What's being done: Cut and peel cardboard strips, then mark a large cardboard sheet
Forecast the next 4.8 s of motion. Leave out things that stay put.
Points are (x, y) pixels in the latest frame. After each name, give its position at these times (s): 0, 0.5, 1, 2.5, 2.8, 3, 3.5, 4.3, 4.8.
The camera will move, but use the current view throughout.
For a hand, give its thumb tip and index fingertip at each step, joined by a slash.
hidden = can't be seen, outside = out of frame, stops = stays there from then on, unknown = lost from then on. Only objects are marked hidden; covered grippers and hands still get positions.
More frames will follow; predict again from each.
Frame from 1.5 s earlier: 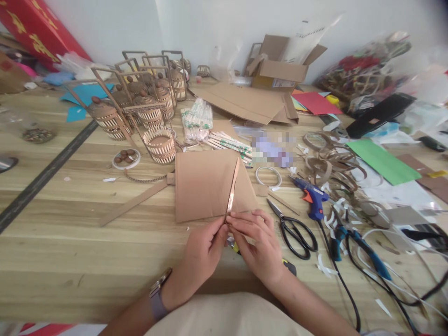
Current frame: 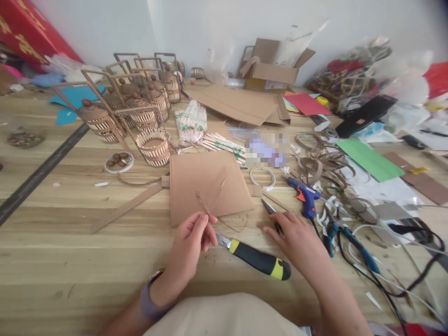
thin brown cardboard strip: (210, 215) (210, 216) (210, 217) (217, 215) (219, 214) (215, 215) (221, 218) (226, 217) (224, 223)
black-handled scissors: (275, 217) (281, 225) (249, 240) (246, 243) (249, 249) (265, 235) (270, 222) stops
left hand: (208, 211)/(213, 223) (211, 214)/(218, 225) (211, 214)/(217, 227) (218, 222)/(217, 240) (219, 224)/(220, 241) (216, 219)/(218, 236) (220, 222)/(223, 237) (222, 229)/(225, 242) (221, 233)/(225, 245)
right hand: (266, 225)/(268, 222) (286, 230)/(281, 216) (249, 246)/(239, 221) (246, 246)/(235, 224) (241, 251)/(231, 229) (258, 240)/(249, 219) (239, 228)/(237, 214) (230, 228)/(229, 233) (232, 230)/(228, 235)

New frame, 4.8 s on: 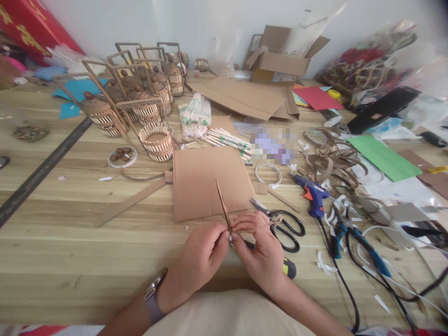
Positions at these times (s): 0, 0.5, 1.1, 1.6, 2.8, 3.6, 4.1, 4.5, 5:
left hand: (225, 231)/(229, 244) (228, 229)/(234, 232) (229, 232)/(232, 246) (227, 225)/(233, 234) (229, 230)/(236, 238) (229, 230)/(236, 240) (229, 227)/(237, 231) (231, 229)/(236, 232) (227, 226)/(234, 225)

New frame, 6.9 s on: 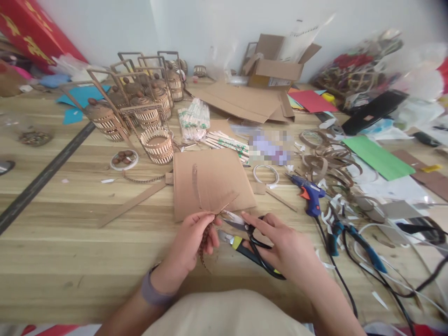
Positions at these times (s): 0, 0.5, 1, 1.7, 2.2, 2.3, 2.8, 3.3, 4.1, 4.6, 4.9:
thin brown cardboard strip: (212, 217) (213, 215) (215, 215) (221, 217) (221, 215) (222, 215) (229, 220) (230, 224) (230, 222) (232, 225) (232, 226)
black-handled scissors: (252, 236) (250, 236) (250, 237) (257, 249) (271, 218) (270, 216) (276, 219) stops
left hand: (217, 213)/(221, 225) (218, 213)/(220, 225) (219, 215)/(220, 227) (223, 221)/(221, 240) (222, 217)/(223, 227) (223, 218)/(224, 228) (228, 228)/(230, 239) (229, 232)/(229, 244) (228, 229)/(231, 236) (227, 233)/(230, 243) (229, 232)/(232, 239)
right hand: (250, 238)/(242, 213) (250, 238)/(240, 216) (250, 239)/(239, 218) (241, 250)/(236, 249) (274, 221)/(268, 207) (266, 219)/(261, 207) (236, 223)/(232, 226) (236, 224)/(233, 229) (235, 227)/(232, 229) (239, 228)/(236, 231) (241, 228)/(236, 230)

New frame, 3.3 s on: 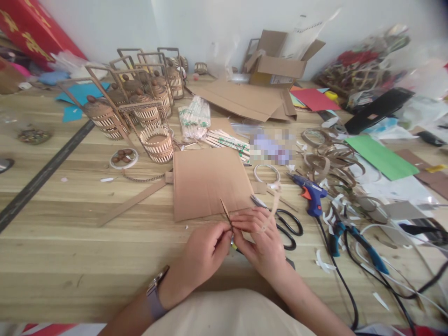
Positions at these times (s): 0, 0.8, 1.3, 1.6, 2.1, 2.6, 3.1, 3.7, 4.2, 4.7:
left hand: (229, 232)/(230, 244) (229, 229)/(231, 237) (227, 233)/(231, 243) (230, 232)/(232, 239) (229, 228)/(231, 243) (231, 230)/(235, 240) (230, 225)/(236, 227) (227, 228)/(235, 232) (227, 224)/(234, 231) (231, 229)/(234, 237)

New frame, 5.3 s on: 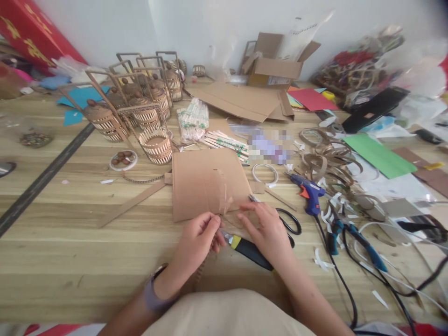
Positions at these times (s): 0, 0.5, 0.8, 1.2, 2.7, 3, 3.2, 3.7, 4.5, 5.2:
thin brown cardboard strip: (223, 215) (225, 216) (227, 217) (227, 221) (228, 224) (228, 225) (229, 227) (230, 225) stops
left hand: (223, 215)/(223, 229) (224, 217)/(224, 234) (225, 222)/(224, 241) (226, 224)/(222, 244) (227, 228)/(220, 246) (227, 228)/(221, 248) (228, 230)/(222, 250) (228, 228)/(224, 245) (228, 229)/(224, 246) (226, 228)/(227, 241)
right hand: (240, 213)/(241, 211) (232, 225)/(224, 223) (235, 222)/(228, 222) (236, 223)/(228, 225) (234, 227)/(229, 228) (234, 228)/(230, 230) (234, 228)/(232, 231) (236, 225)/(229, 226) (236, 223)/(229, 226) (242, 219)/(236, 223)

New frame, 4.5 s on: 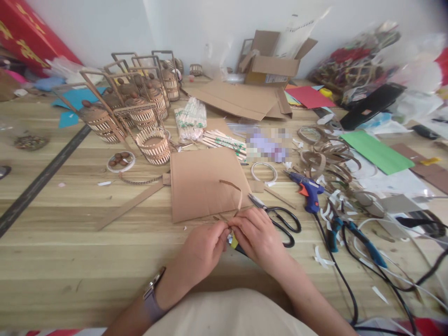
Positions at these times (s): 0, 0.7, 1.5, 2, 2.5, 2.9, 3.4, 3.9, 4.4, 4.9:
left hand: (228, 229)/(224, 246) (226, 228)/(227, 241) (225, 227)/(227, 237) (226, 228)/(230, 234) (225, 226)/(230, 231) (231, 230)/(233, 230) (228, 229)/(232, 242) (230, 229)/(235, 233) stops
right hand: (235, 223)/(229, 226) (242, 218)/(236, 223) (234, 222)/(230, 223) (240, 220)/(237, 226) (233, 220)/(232, 216) (235, 223)/(232, 226) (238, 223)/(236, 226) (238, 227)/(233, 231) (235, 231)/(228, 235) (236, 226)/(232, 229)

